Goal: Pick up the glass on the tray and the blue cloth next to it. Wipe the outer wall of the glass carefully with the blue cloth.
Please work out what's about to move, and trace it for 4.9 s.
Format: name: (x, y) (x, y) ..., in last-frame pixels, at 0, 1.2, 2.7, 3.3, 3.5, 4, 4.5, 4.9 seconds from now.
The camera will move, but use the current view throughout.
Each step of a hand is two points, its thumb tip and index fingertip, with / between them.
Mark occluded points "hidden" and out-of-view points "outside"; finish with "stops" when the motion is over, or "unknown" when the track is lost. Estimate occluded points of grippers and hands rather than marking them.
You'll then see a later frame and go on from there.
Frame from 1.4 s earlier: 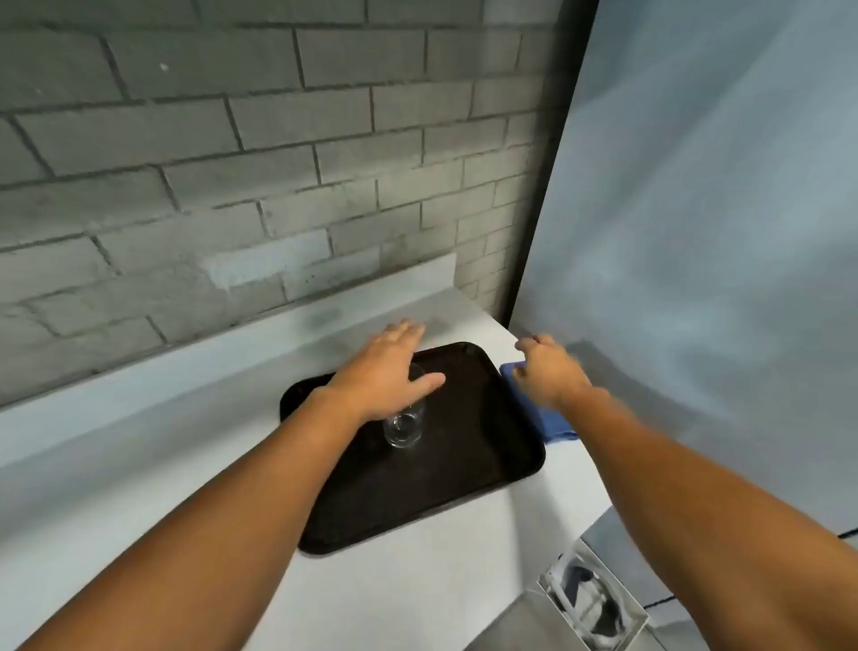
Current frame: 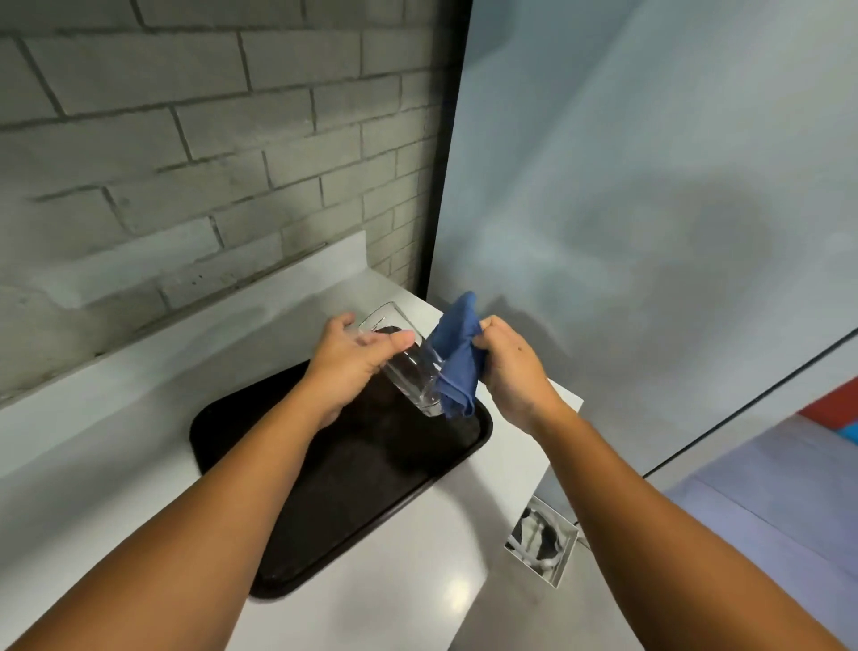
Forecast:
clear drinking glass: (406, 358) (436, 318) (393, 312) (389, 311) (379, 310) (389, 302) (374, 308) (368, 306)
blue cloth: (457, 356) (473, 319) (431, 338) (428, 326) (409, 326) (439, 339) (402, 335) (395, 327)
left hand: (415, 335)/(358, 319) (454, 253)/(452, 278) (402, 233)/(399, 268) (401, 230)/(396, 268) (397, 226)/(401, 258) (382, 222)/(395, 263) (365, 230)/(383, 258) (361, 217)/(379, 250)
right hand: (474, 339)/(479, 346) (476, 280)/(478, 238) (432, 293)/(433, 242) (431, 280)/(425, 241) (423, 283)/(418, 237) (438, 277)/(413, 249) (414, 297)/(407, 243) (407, 288)/(404, 234)

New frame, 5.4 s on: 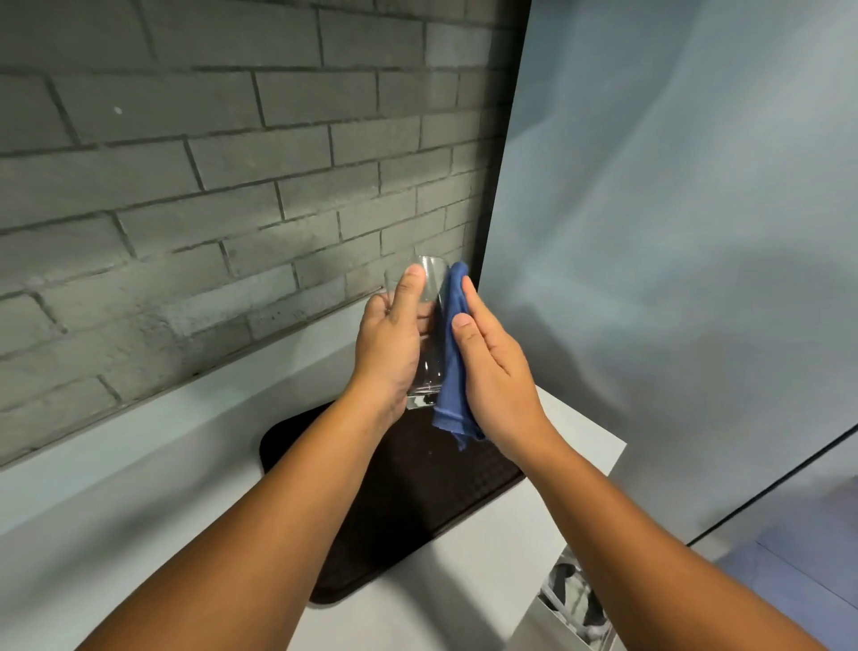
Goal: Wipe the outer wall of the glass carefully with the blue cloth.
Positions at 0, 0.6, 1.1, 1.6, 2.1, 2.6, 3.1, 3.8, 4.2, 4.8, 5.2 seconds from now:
clear drinking glass: (426, 333) (432, 334) (418, 329) (412, 327) (399, 328) (403, 330) (412, 332) (414, 340) (415, 340) (411, 336) (411, 335)
blue cloth: (454, 357) (459, 355) (449, 347) (445, 349) (422, 341) (442, 352) (435, 340) (445, 346) (453, 356) (442, 353) (436, 347)
left hand: (419, 266)/(422, 294) (430, 268)/(428, 298) (407, 264)/(407, 294) (401, 266)/(403, 294) (389, 265)/(400, 291) (416, 273)/(410, 302) (424, 274)/(420, 298) (418, 286)/(418, 313) (405, 288)/(408, 322) (411, 278)/(399, 310) (408, 275)/(401, 306)
right hand: (461, 317)/(461, 277) (465, 310)/(469, 271) (448, 307)/(448, 269) (442, 312)/(441, 276) (432, 311)/(426, 270) (434, 302)/(414, 288) (444, 310)/(444, 274) (445, 315)/(438, 284) (450, 314)/(431, 297) (435, 316)/(428, 287) (440, 312)/(435, 279)

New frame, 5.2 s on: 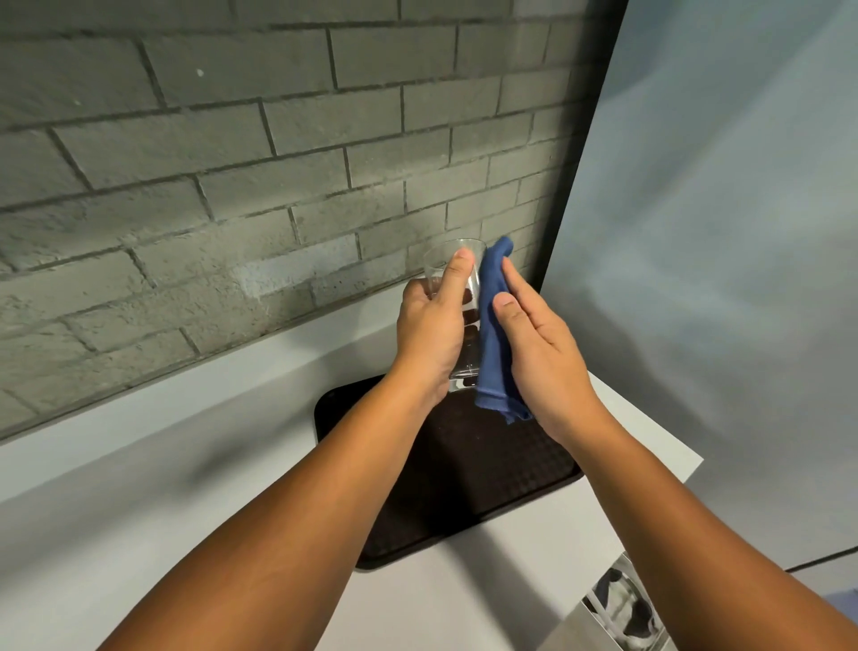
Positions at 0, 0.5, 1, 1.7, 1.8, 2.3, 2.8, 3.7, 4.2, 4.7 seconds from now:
clear drinking glass: (468, 317) (466, 305) (466, 312) (471, 315) (474, 309) (476, 298) (478, 300) (475, 304) (478, 299) (465, 305)
blue cloth: (495, 333) (501, 327) (489, 322) (493, 316) (507, 339) (503, 313) (504, 319) (508, 339) (509, 310) (488, 319)
left hand: (470, 252)/(460, 285) (466, 247)/(466, 277) (481, 245)/(472, 288) (477, 248)/(473, 286) (477, 246)/(473, 288) (482, 236)/(473, 277) (488, 235)/(476, 276) (475, 241)/(470, 281) (481, 239)/(474, 277) (464, 241)/(466, 278)
right hand: (502, 295)/(500, 258) (498, 292)/(486, 270) (498, 289)/(503, 250) (509, 286)/(500, 252) (514, 284)/(496, 262) (517, 280)/(502, 255) (516, 282)/(516, 247) (515, 287)/(507, 255) (519, 278)/(503, 246) (503, 287)/(500, 248)

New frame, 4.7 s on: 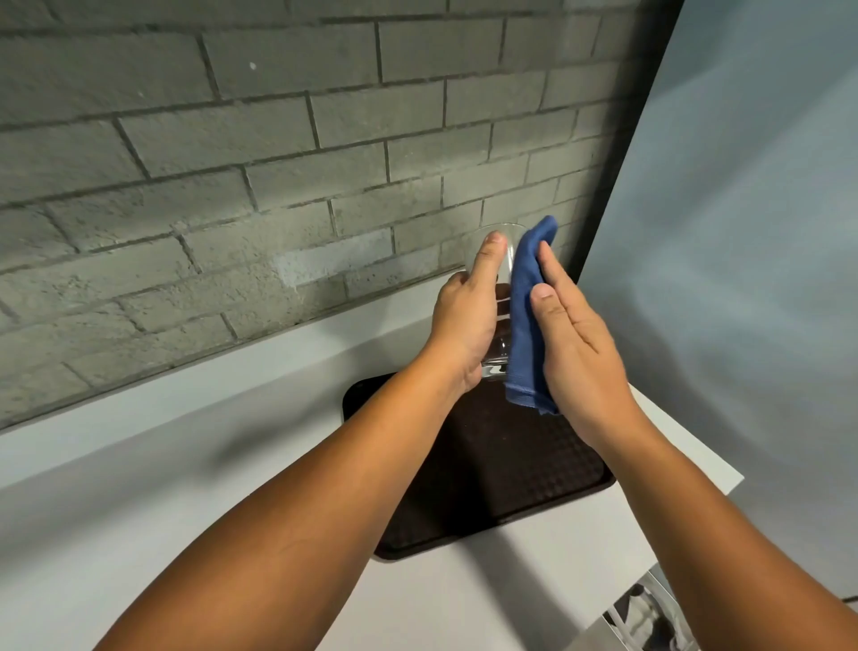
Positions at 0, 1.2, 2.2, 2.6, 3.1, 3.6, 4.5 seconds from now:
clear drinking glass: (501, 303) (493, 309) (485, 316) (489, 306) (483, 298) (490, 307) (488, 315)
blue cloth: (527, 318) (529, 328) (516, 339) (523, 322) (511, 313) (529, 327) (525, 316)
left hand: (505, 238)/(504, 276) (491, 241)/(504, 289) (513, 262)/(501, 301) (504, 253)/(508, 293) (523, 254)/(501, 283) (503, 254)/(527, 289) (503, 264)/(520, 303)
right hand: (544, 287)/(543, 247) (541, 286)/(532, 252) (531, 296)/(502, 285) (536, 284)/(505, 278) (529, 282)/(520, 252) (526, 281)/(505, 270) (530, 292)/(508, 267)

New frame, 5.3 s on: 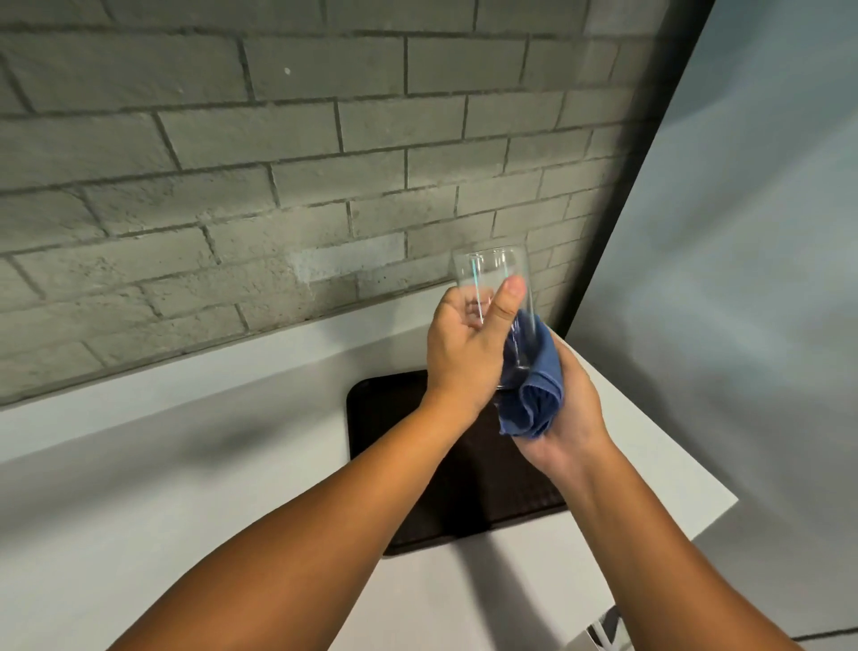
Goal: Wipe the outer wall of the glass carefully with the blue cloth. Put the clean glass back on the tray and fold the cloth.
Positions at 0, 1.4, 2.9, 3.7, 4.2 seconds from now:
clear drinking glass: (503, 315) (475, 346) (456, 376) (469, 406) (454, 429)
blue cloth: (535, 378) (501, 349) (539, 388) (534, 371) (470, 381)
left hand: (526, 282)/(501, 305) (496, 293)/(490, 333) (480, 360)/(449, 353) (479, 435)/(445, 388) (435, 314)/(460, 331)
right hand: (532, 341)/(503, 330) (509, 325)/(506, 292) (559, 350)/(536, 348) (542, 336)/(530, 332) (474, 341)/(446, 342)

